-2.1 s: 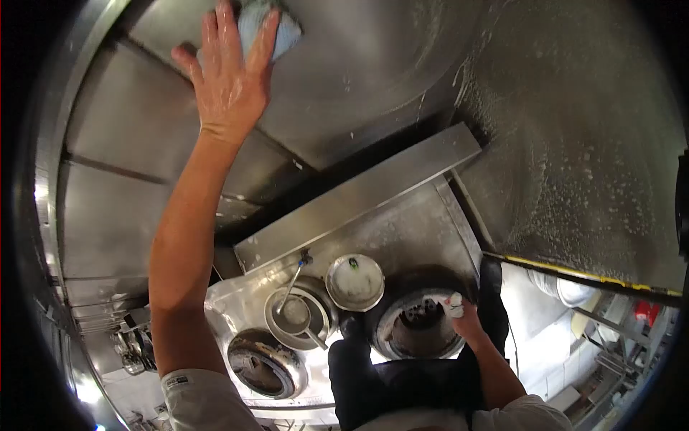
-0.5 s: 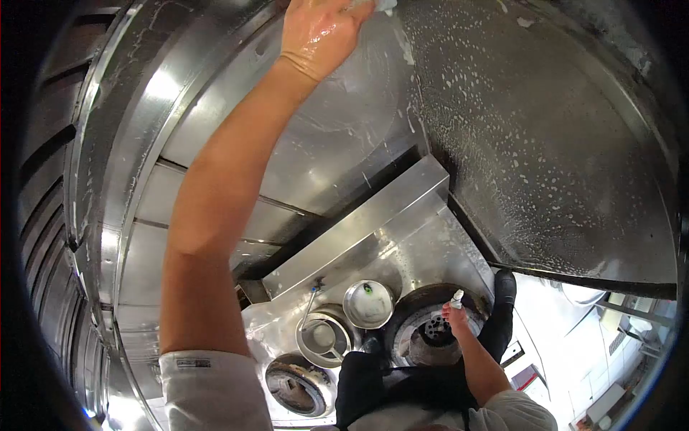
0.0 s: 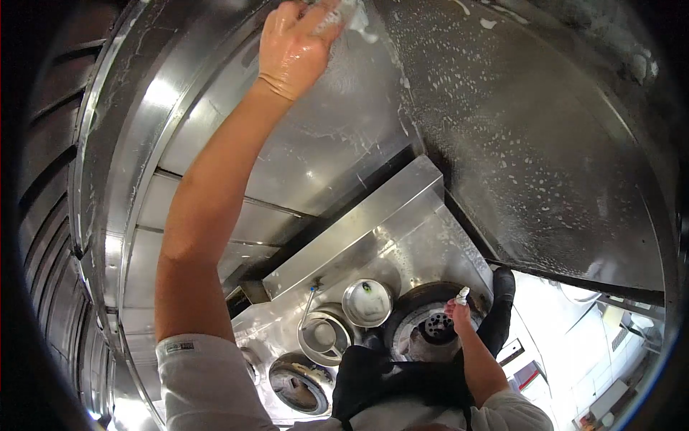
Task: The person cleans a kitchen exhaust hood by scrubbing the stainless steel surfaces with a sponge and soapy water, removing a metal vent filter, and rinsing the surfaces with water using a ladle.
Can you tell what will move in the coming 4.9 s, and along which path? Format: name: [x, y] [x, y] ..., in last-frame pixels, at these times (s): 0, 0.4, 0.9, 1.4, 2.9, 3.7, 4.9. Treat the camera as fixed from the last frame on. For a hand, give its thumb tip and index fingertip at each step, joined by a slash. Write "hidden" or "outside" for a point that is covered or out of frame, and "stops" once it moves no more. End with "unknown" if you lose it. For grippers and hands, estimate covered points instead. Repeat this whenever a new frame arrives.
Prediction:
blue sponge cloth: [339, 13] [361, 14] [331, 12] [327, 19] [124, 245] [120, 237] [215, 27]
left hand: [336, 27]/[343, 13] [351, 17]/[359, 3] [325, 4]/outside [315, 15]/[316, 7] [128, 256]/[124, 250] [116, 242]/[115, 249] [233, 38]/[215, 37]
right hand: [456, 299]/[449, 304] [452, 304]/[445, 310] [467, 305]/[460, 309] [465, 307]/[458, 311] [448, 309]/[448, 315] [454, 309]/[454, 320] [450, 317]/[445, 321]

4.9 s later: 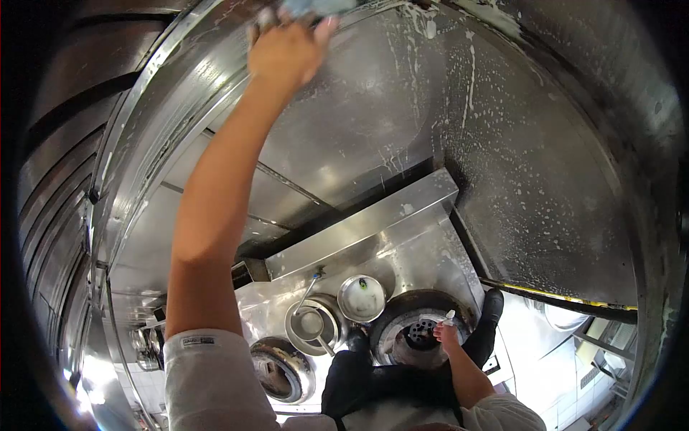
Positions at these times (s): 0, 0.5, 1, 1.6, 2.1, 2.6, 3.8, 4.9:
blue sponge cloth: [312, 8] [229, 56] [311, 239] [323, 239] [331, 240] hidden [387, 126] [389, 119]
left hand: [331, 25]/[304, 17] [237, 54]/[201, 72] [314, 243]/[297, 236] [368, 303]/[365, 298] [338, 242]/[320, 230] [423, 119]/[441, 104] [388, 146]/[393, 122] [318, 293]/[298, 272]
right hand: [442, 321]/[437, 325] [444, 327]/[440, 332] [449, 330]/[444, 336] [436, 323]/[430, 328] [445, 318]/[440, 324] [442, 313]/[435, 319] [430, 240]/[430, 221] [359, 142]/[382, 120]

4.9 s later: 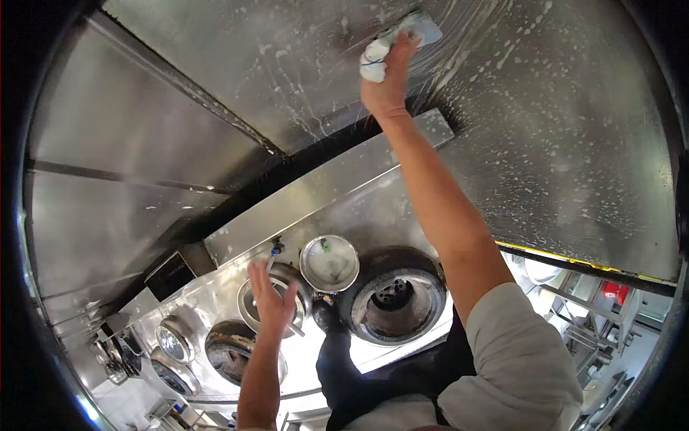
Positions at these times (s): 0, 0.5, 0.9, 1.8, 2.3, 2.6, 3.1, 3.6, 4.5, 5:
blue sponge cloth: [415, 32] [402, 8] [360, 98] [393, 11] [291, 36] [230, 66] [155, 73] [200, 121] [90, 158] [45, 217]
left hand: [294, 284]/[261, 260] [298, 228]/[264, 193] [295, 228]/[266, 191] [291, 229]/[268, 191] [283, 227]/[267, 194] [276, 227]/[264, 194] [292, 245]/[264, 216] [288, 370]/[269, 368] [314, 387]/[305, 388] [314, 387]/[308, 388]
right hand: [359, 59]/[401, 33] [354, 33]/[417, 1] [338, 81]/[372, 76] [313, 35]/[364, 20] [222, 99]/[247, 25] [210, 133]/[201, 73] [183, 148]/[152, 123] [223, 151]/[199, 135] [131, 188]/[101, 177] [89, 237]/[67, 224]

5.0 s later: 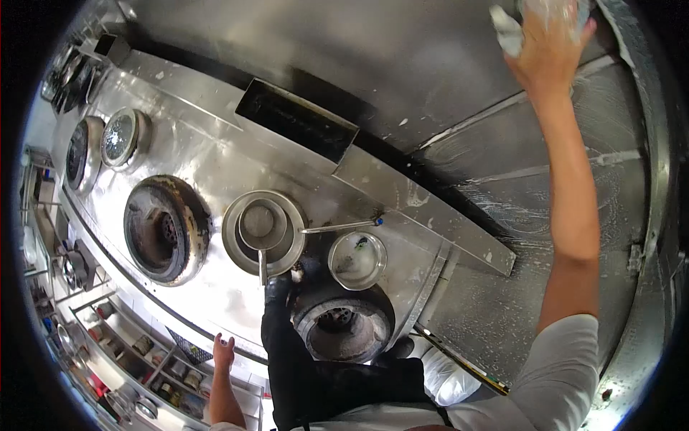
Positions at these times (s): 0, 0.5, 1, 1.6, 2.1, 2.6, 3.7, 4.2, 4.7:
blue sponge cloth: [557, 13] outside [526, 12] [500, 43] outside hidden [462, 169] [542, 59] outside
left hand: [233, 339]/[220, 332] [228, 332]/[217, 328] [227, 341]/[218, 337] [229, 324]/[222, 318] [356, 30]/[347, 8] [495, 146]/[477, 128] [471, 165]/[456, 140] [560, 23]/outside outside
right hand: [470, 38]/[492, 3] [399, 8]/outside [476, 62]/[492, 28] [459, 69]/[475, 34] [425, 28]/outside [464, 300]/[488, 278] [427, 351]/[430, 344] [428, 347]/[431, 342] [422, 347]/[426, 344]

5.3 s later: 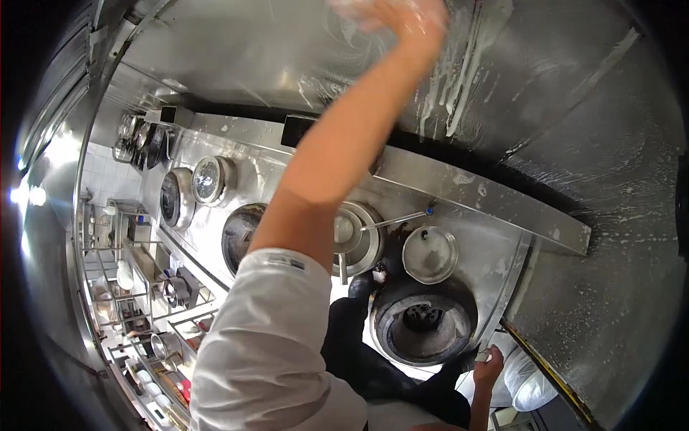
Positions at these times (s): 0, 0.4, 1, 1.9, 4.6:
blue sponge cloth: [366, 9] [389, 96] [493, 58] [589, 101] hidden
left hand: outside [409, 101]/[393, 90] [502, 72]/[522, 35] [600, 115]/[621, 96] unknown
right hand: [485, 351]/[491, 347] [474, 367]/[478, 366] [484, 360]/[487, 363] [491, 386]/[493, 384] unknown

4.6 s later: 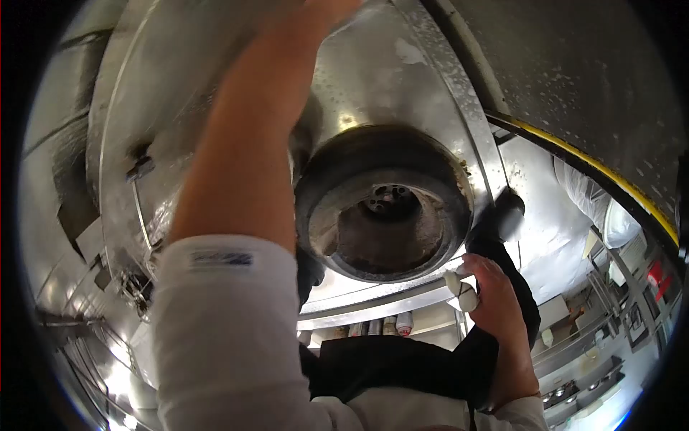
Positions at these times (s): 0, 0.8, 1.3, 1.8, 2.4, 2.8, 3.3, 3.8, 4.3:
steel water ladle: [199, 233] [199, 233] [197, 235] [214, 227] [144, 283] [98, 301] [62, 263] hidden [160, 371]

